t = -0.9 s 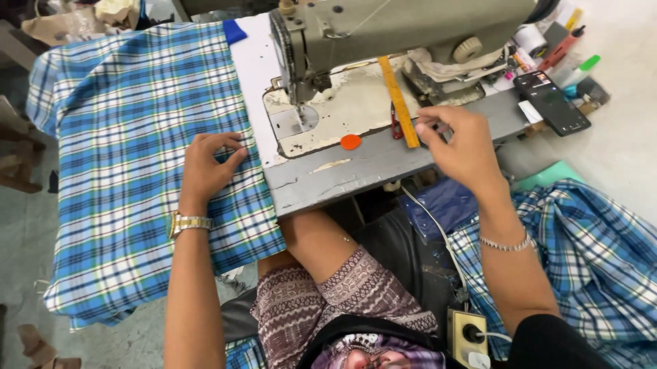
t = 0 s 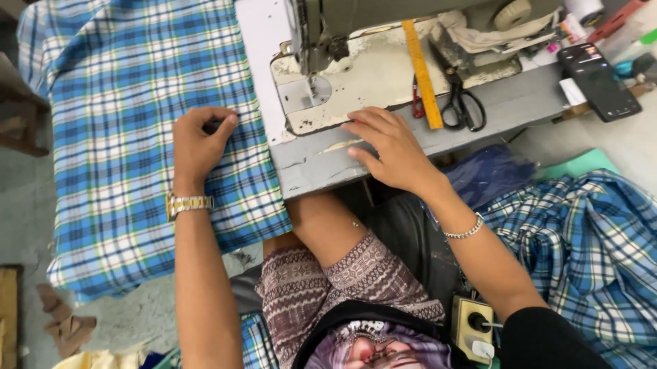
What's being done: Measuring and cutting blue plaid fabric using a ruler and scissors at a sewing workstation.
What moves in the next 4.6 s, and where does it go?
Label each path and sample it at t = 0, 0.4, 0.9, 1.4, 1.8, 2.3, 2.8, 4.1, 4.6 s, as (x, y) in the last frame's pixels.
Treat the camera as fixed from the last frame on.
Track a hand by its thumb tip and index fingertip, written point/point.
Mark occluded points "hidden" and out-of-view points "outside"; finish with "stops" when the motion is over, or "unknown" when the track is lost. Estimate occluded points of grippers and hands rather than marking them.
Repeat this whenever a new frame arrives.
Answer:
blue plaid fabric piece: (154, 138) (154, 138) (154, 138) (154, 138) (154, 138) (161, 145) (159, 132) (158, 133) (100, 172)
left hand: (236, 118)/(236, 116) (239, 120)/(239, 120) (247, 124)/(243, 123) (257, 130)/(244, 124) (255, 129)/(242, 119) (235, 119)/(233, 128) (249, 121)/(255, 96) (251, 129)/(256, 114) (85, 180)/(83, 172)
right hand: (349, 150)/(345, 129) (323, 127)/(341, 83) (277, 177)/(261, 156) (276, 171)/(271, 162) (277, 177)/(272, 166) (278, 175)/(273, 161) (261, 178)/(256, 164) (254, 181)/(248, 162) (260, 193)/(240, 166)

